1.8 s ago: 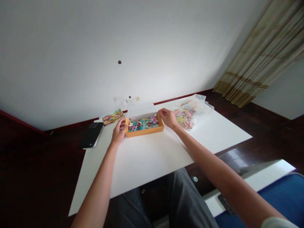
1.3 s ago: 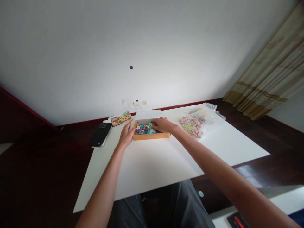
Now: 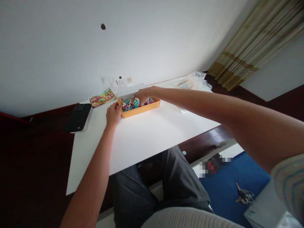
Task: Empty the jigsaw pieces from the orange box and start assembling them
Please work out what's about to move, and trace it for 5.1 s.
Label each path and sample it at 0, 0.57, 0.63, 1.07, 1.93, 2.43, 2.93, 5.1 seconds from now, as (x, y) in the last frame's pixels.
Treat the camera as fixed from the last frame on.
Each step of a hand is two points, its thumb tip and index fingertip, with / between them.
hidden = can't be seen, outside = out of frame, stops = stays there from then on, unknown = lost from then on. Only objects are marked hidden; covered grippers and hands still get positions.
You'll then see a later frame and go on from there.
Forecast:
large bunch of teal jigsaw pieces: (132, 103) (134, 102) (134, 102) (135, 102) (133, 126) (136, 126) stops
bunch of purple jigsaw pieces: hidden hidden hidden hidden (128, 106) (128, 106) hidden (159, 120)
left hand: (120, 104)/(122, 104) (120, 105)/(122, 104) (120, 105)/(122, 104) (120, 105)/(121, 103) (114, 103)/(115, 100) (120, 104)/(118, 99) stops

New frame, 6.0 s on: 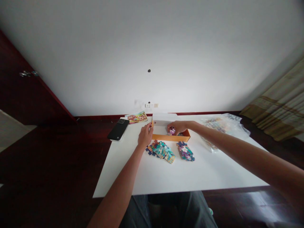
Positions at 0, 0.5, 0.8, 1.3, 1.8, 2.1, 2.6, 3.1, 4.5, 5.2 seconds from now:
orange puzzle box: (170, 132) (165, 129) (166, 127) (166, 128) (168, 129) (165, 124) (163, 123) (167, 126) (176, 127) (279, 154)
bunch of pink and teal jigsaw pieces: (173, 131) (174, 125) (173, 143) stops
dark blue jigsaw piece: hidden hidden (173, 126) (167, 126) (177, 116) (193, 145) (190, 143) stops
light blue jigsaw piece: hidden hidden hidden hidden (177, 130) (177, 130) (173, 128) (177, 132) hidden (194, 140)
left hand: (151, 127)/(152, 123) (149, 126)/(152, 122) (150, 126)/(152, 122) (154, 129)/(149, 120) (151, 128)/(151, 121) (149, 128)/(147, 118) (149, 129)/(148, 117) (151, 129)/(151, 117) (148, 122)/(154, 118) (147, 129)/(146, 122)
right hand: (175, 137)/(169, 133) (170, 128)/(169, 122) (170, 141)/(168, 136) (170, 130)/(167, 126) (176, 118)/(177, 116) (193, 140)/(193, 139) (175, 129)/(169, 126) (175, 131)/(173, 130) (202, 113)/(190, 112) outside

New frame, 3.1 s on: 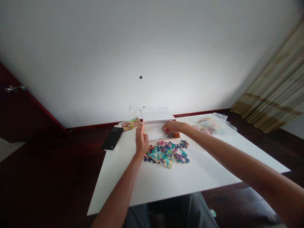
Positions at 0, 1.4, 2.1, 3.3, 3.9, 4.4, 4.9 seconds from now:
orange puzzle box: (160, 130) (168, 130) (262, 146) (249, 149) stops
folded picture leaflet: (130, 124) (130, 124) (130, 124) (144, 125) (146, 116) (150, 118) (153, 127)
light blue jigsaw piece: (169, 134) hidden (187, 141) stops
left hand: (144, 134)/(144, 122) (141, 128)/(147, 123) (141, 134)/(140, 127) (143, 130)/(144, 129) (130, 123)/(130, 123) (134, 122)/(132, 123) (144, 124)/(143, 125)
right hand: (169, 134)/(167, 133) (189, 115)/(180, 114) (290, 150)/(283, 154) (257, 145)/(255, 142) (161, 124)/(161, 119) (174, 120)/(172, 115) (165, 130)/(156, 122)

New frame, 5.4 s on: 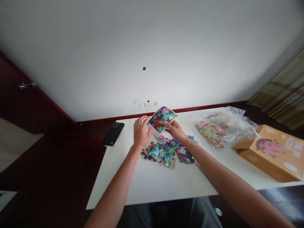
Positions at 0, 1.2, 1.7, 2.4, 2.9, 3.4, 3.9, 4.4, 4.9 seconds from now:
folded picture leaflet: (162, 119) (136, 128) (134, 128) (134, 128) (135, 128) (139, 124) stops
left hand: (150, 125)/(151, 117) (131, 124)/(128, 118) (123, 130)/(115, 121) (121, 134)/(114, 123) (137, 130)/(138, 128) (144, 130)/(146, 126) (153, 129)/(155, 128) (143, 125)/(145, 126) (136, 124)/(138, 123)
right hand: (163, 122)/(161, 121) (172, 125)/(169, 122) (171, 125)/(167, 122) (171, 125)/(167, 123) (172, 125)/(169, 123) (171, 125)/(167, 124) (169, 126)/(167, 127) (186, 152)/(181, 143) (190, 151)/(186, 144)

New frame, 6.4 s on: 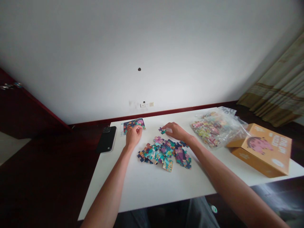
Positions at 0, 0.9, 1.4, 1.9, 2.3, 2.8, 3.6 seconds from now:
purple and teal jigsaw piece: hidden hidden (167, 140) (168, 136) (175, 128) stops
left hand: (140, 129)/(142, 129) (155, 137)/(152, 135) (149, 132)/(150, 132) (154, 134)/(153, 138) (151, 133)/(150, 138) stops
right hand: (167, 132)/(162, 130) (169, 130)/(166, 128) (166, 147)/(164, 142) (166, 139)/(166, 138) (175, 122)/(174, 123) (177, 131)/(169, 129) (173, 128)/(171, 127)

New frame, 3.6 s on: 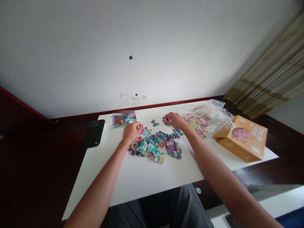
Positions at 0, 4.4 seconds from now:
right hand: (165, 121)/(163, 120) (180, 188)/(178, 185)

